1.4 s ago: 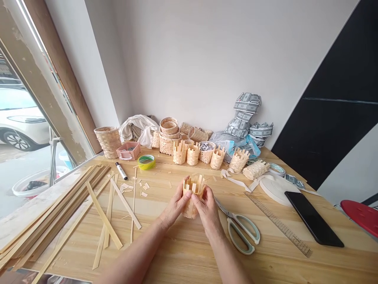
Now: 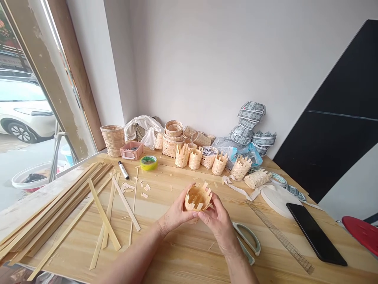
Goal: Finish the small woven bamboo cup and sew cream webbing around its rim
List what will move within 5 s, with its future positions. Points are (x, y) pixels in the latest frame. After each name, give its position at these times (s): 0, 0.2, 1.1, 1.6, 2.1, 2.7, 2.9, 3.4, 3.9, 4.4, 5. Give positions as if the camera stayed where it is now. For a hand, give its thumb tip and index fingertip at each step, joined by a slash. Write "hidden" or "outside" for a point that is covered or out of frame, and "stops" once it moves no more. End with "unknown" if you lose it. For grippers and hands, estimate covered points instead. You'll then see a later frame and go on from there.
small woven bamboo cup: (198, 199) (199, 200) (198, 209) (198, 206) (196, 206) (199, 205) (200, 204) (190, 191) (213, 193) (246, 191) (267, 186)
scissors with pale green handles: (243, 237) (243, 237) (243, 237) (243, 237) (243, 237) (243, 237) (243, 237) (232, 228) (254, 205) (266, 191) (285, 194)
left hand: (200, 215)/(195, 184) (200, 217)/(196, 188) (199, 213)/(198, 197) (199, 219)/(198, 189) (200, 210)/(197, 192) (203, 221)/(196, 187) (203, 218)/(195, 185) (195, 201)/(187, 182) (221, 205)/(213, 184) (247, 194)/(246, 180) (230, 194)/(231, 185)
right hand: (200, 212)/(206, 189) (203, 210)/(206, 192) (202, 211)/(204, 198) (205, 210)/(205, 192) (202, 201)/(201, 189) (205, 205)/(203, 188) (207, 206)/(206, 191) (244, 245)/(237, 233) (244, 210)/(240, 204) (255, 192)/(253, 182) (282, 190)/(277, 184)

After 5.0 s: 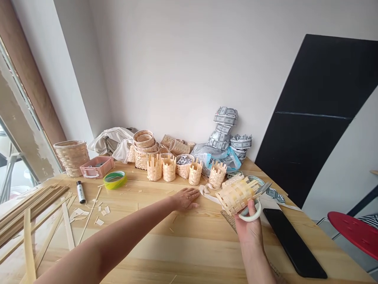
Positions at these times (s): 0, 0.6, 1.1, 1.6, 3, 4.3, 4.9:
scissors with pale green handles: (254, 204) (258, 205) (258, 205) (258, 206) (254, 208) (249, 209) (247, 207)
left hand: (201, 208)/(204, 197) (175, 196)/(172, 197) (185, 202)/(184, 199) unknown

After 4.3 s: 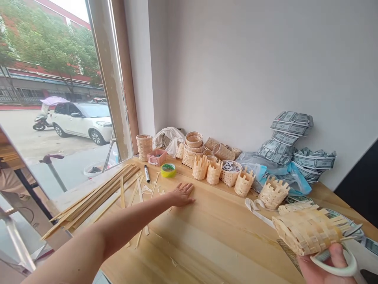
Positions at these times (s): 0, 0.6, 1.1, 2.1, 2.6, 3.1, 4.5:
small woven bamboo cup: (308, 231) (304, 229) (303, 229) (284, 224) (242, 232) (256, 238) (232, 242)
scissors with pale green handles: (337, 252) (330, 247) (330, 249) (313, 240) (270, 233) (277, 236) (254, 235)
left hand: (195, 199)/(194, 187) (191, 242)/(202, 218) (179, 259)/(188, 228) (156, 205)/(159, 194) (217, 212)/(221, 204) (258, 258)/(252, 212) (236, 260)/(241, 220)
right hand: (333, 238)/(327, 228) (326, 237)/(319, 228) (326, 238)/(320, 229) (305, 232)/(300, 218) (260, 237)/(257, 215) (272, 238)/(262, 222) (246, 245)/(240, 225)

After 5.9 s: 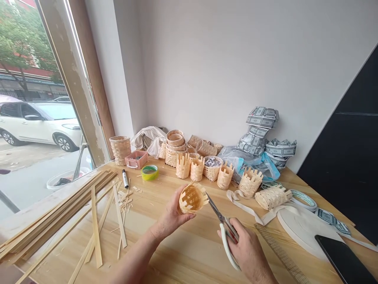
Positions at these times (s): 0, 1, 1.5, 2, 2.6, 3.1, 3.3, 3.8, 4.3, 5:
small woven bamboo cup: (193, 199) (196, 204) (192, 204) (187, 209) (186, 214) (189, 218) (189, 219) (187, 219) (185, 218) (188, 226)
scissors with pale green handles: (224, 226) (224, 228) (221, 228) (217, 233) (219, 233) (218, 233) (218, 234) (218, 233) (220, 234) (221, 238)
left hand: (195, 215)/(188, 186) (197, 220)/(191, 190) (195, 219)/(190, 189) (189, 225)/(184, 193) (188, 234)/(184, 198) (189, 239)/(188, 203) (189, 241)/(188, 204) (188, 241)/(188, 205) (183, 240)/(186, 203) (182, 250)/(190, 211)
right hand: (219, 231)/(230, 237) (219, 231)/(230, 237) (217, 231)/(226, 238) (213, 235)/(221, 243) (215, 238)/(224, 241) (215, 238)/(224, 242) (215, 239)/(224, 241) (214, 239)/(224, 243) (217, 239)/(226, 242) (218, 244)/(229, 248)

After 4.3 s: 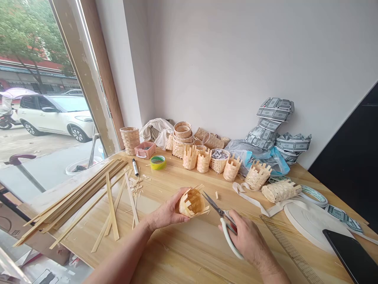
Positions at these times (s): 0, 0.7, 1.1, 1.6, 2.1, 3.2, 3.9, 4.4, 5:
small woven bamboo cup: (192, 204) (195, 211) (194, 212) (189, 214) (191, 206) (191, 210) (192, 205) stops
left hand: (191, 222)/(193, 190) (190, 230)/(197, 198) (189, 232)/(199, 199) (182, 227)/(195, 197) (193, 230)/(194, 191) (191, 230)/(196, 194) (191, 224)/(194, 192) (193, 226)/(195, 193) (188, 223)/(193, 191)
right hand: (222, 225)/(230, 228) (223, 229)/(233, 232) (222, 229)/(232, 234) (221, 232)/(232, 237) (223, 228)/(232, 234) (222, 226)/(230, 231) (224, 226)/(231, 227) (223, 225)/(230, 226) (226, 226)/(234, 229)

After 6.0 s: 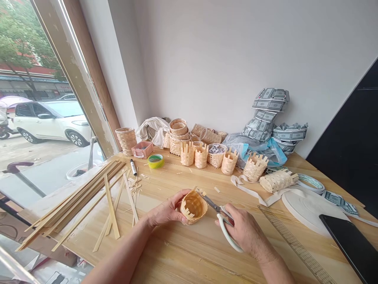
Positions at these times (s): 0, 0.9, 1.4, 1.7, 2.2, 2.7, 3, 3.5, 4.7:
left hand: (188, 224)/(195, 194) (194, 227)/(196, 191) (191, 228)/(196, 192) (187, 227)/(193, 193) (187, 227)/(194, 197) (185, 232)/(195, 202) (185, 232)/(195, 202) (183, 229)/(193, 194) (182, 226)/(194, 199)

